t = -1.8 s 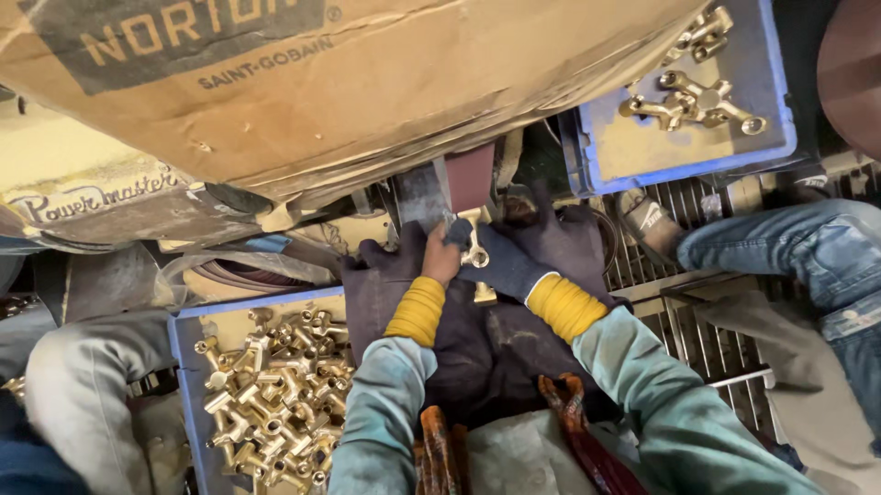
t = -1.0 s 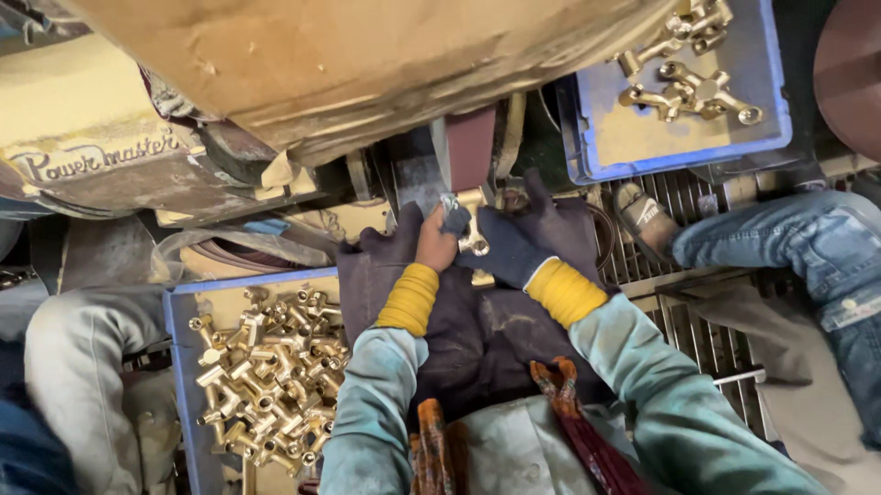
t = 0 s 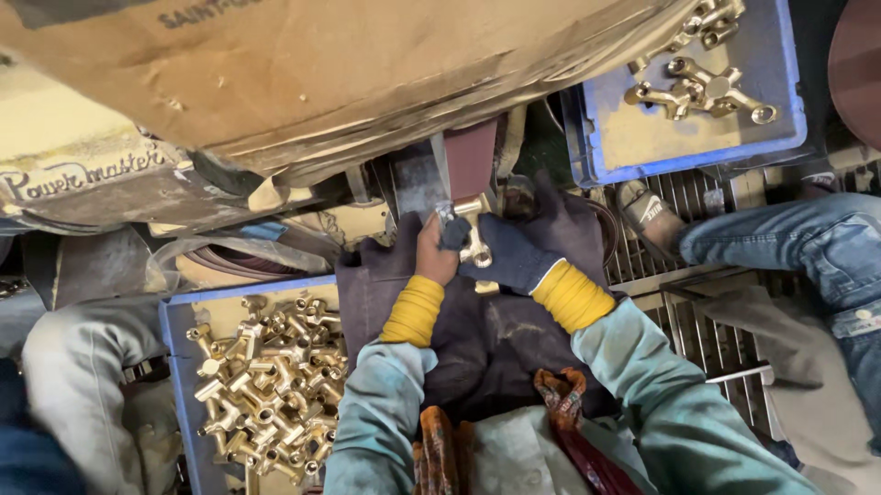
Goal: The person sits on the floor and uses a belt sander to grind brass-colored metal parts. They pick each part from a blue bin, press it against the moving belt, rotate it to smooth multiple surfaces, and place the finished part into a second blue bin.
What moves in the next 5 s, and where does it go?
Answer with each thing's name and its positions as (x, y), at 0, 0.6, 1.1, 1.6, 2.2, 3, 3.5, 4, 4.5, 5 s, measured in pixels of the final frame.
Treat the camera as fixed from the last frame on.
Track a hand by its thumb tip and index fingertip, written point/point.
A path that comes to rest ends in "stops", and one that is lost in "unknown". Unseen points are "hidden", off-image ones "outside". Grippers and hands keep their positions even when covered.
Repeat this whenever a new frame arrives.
brass faucet body casting: (479, 252) (472, 217) (484, 298) (493, 315) (478, 237) (479, 250) (476, 229) (492, 315) (537, 321) (508, 188)
left hand: (456, 234)/(460, 212) (450, 215)/(450, 206) (448, 264)/(446, 239) (487, 290)/(475, 264) (453, 229)/(457, 212) (460, 230)/(460, 216) (452, 217)/(454, 203) (458, 293)/(456, 263) (471, 312)/(475, 277) (474, 227)/(476, 219)
right hand: (463, 270)/(475, 232) (453, 229)/(445, 221) (488, 321)/(472, 280) (483, 327)/(477, 267) (465, 252)/(460, 229) (464, 269)/(468, 227) (467, 241)/(455, 220) (493, 333)/(491, 286) (523, 311)/(516, 284) (499, 202)/(496, 190)

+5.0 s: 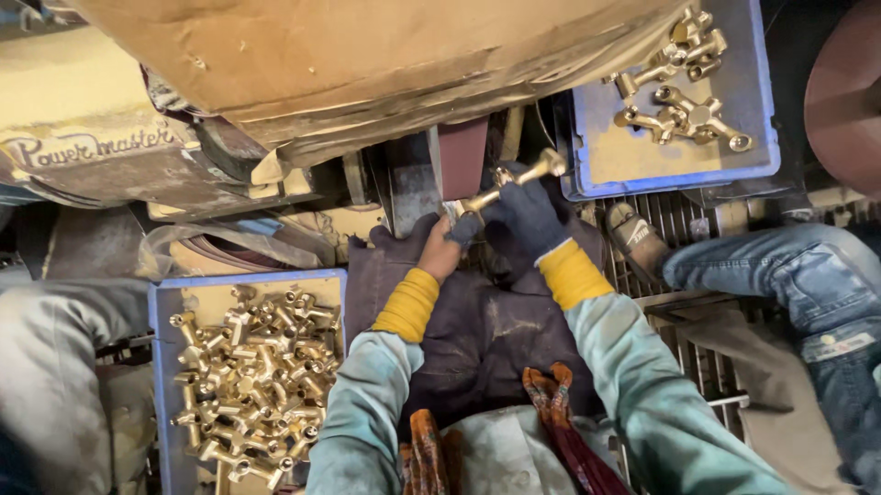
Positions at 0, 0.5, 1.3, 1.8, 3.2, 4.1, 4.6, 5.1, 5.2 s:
brass faucet body casting: (505, 186) (497, 169) (508, 212) (541, 264) (510, 188) (520, 350) (522, 201) (505, 166) (504, 167)
left hand: (471, 222)/(474, 215) (469, 215)/(473, 206) (464, 234)/(463, 226) (483, 295)/(483, 270) (470, 205)/(473, 212) (481, 319)/(492, 292) (481, 235)/(480, 210) (474, 204)/(479, 212) (473, 203)/(479, 204)
right hand: (496, 198)/(494, 186) (485, 191)/(486, 165) (504, 218)/(495, 210) (578, 241)/(549, 243) (511, 184)/(501, 187) (525, 301)/(522, 268) (522, 206)/(516, 183) (498, 166)/(494, 167) (498, 179)/(495, 174)

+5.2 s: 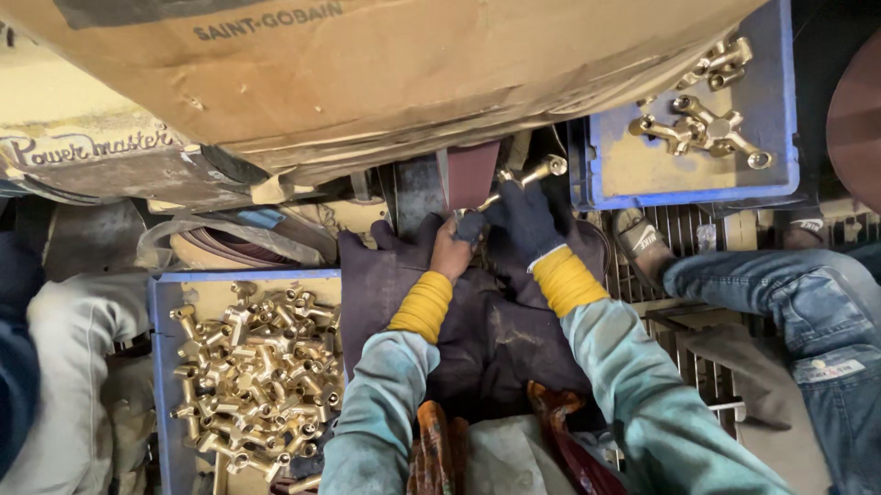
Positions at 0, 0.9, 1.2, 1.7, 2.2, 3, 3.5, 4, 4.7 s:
brass faucet body casting: (509, 184) (526, 278) (556, 319) (531, 255) (509, 191) (513, 215) (462, 307) hidden hidden
brass faucet body casting: (720, 129) (720, 129) (720, 129) (720, 129) (720, 129) (720, 129) (720, 129) (731, 132) (594, 302)
left hand: (475, 220)/(481, 221) (470, 291)/(469, 261) (478, 326)/(490, 306) (480, 286)/(479, 255) (477, 233)/(483, 232) (470, 228)/(470, 237) (404, 306)/(409, 290) (413, 284)/(421, 274) (452, 309)/(464, 296)
right hand: (502, 197)/(499, 192) (498, 296)/(509, 266) (578, 323)/(565, 264) (522, 279)/(526, 240) (509, 187)/(505, 188) (487, 235)/(489, 229) (526, 312)/(530, 285) (732, 137)/(743, 108) (569, 314)/(584, 280)

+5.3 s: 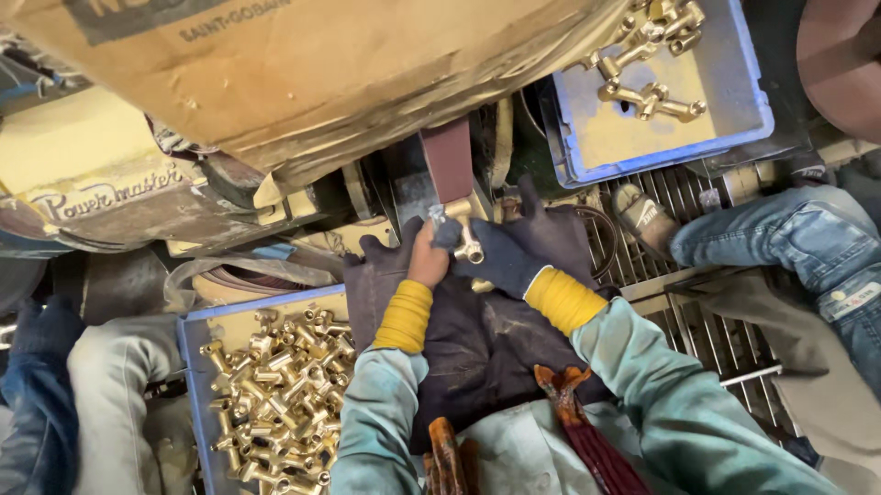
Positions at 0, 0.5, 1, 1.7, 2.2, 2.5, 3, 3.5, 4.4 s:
brass faucet body casting: (471, 247) (472, 255) (472, 253) (474, 230) (474, 253) (473, 235) (472, 251) (483, 314) (476, 235)
left hand: (452, 227)/(455, 223) (459, 225)/(465, 227) (458, 228)/(459, 220) (455, 230)/(460, 220) (455, 229)/(454, 223) (452, 237)/(452, 222) (453, 229)/(453, 218) (475, 286)/(463, 261) (454, 236)/(453, 222)
right hand: (457, 269)/(458, 236) (454, 276)/(450, 249) (448, 271)/(450, 240) (455, 236)/(445, 233) (460, 267)/(463, 236) (455, 241)/(444, 225) (455, 270)/(456, 244) (497, 340)/(496, 273) (459, 242)/(445, 233)

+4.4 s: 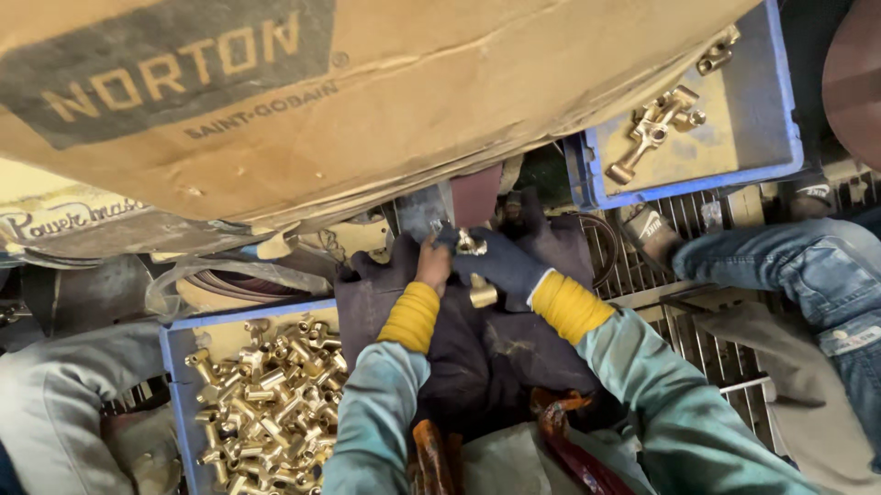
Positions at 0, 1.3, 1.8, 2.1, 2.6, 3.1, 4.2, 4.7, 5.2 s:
brass faucet body casting: (472, 246) (469, 260) (513, 318) (479, 344) (470, 275) (469, 257) (463, 261) (465, 277) (468, 246)
left hand: (448, 244)/(447, 228) (449, 233)/(453, 226) (469, 351)/(461, 313) (474, 366)/(444, 340) (452, 249)/(457, 240) (449, 243)/(455, 223) (448, 234)/(449, 229) (451, 251)/(451, 241) (446, 240)/(449, 226)
right hand: (458, 264)/(443, 252) (454, 279)/(452, 252) (488, 352)/(516, 296) (501, 382)/(503, 337) (455, 299)/(462, 259) (454, 276)/(448, 236) (448, 282)/(455, 257) (450, 293)/(460, 258) (453, 263)/(437, 241)

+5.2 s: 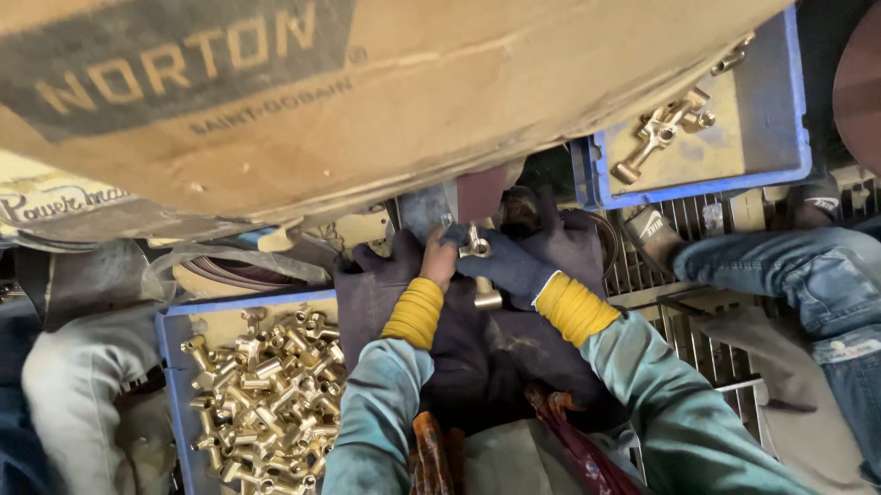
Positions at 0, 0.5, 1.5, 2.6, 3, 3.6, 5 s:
brass faucet body casting: (478, 247) (480, 272) (478, 279) (472, 283) (469, 245) (477, 284) (533, 402)
left hand: (454, 240)/(458, 225) (459, 247)/(460, 233) (458, 250)/(459, 239) (449, 258)/(452, 237) (451, 239)/(457, 227) (458, 257)/(457, 242) (477, 361)/(490, 325)
right hand: (463, 266)/(447, 242) (462, 294)/(466, 268) (460, 300)/(472, 272) (460, 311)/(462, 261) (456, 262)/(451, 248) (462, 301)/(465, 263) (521, 377)/(507, 335)

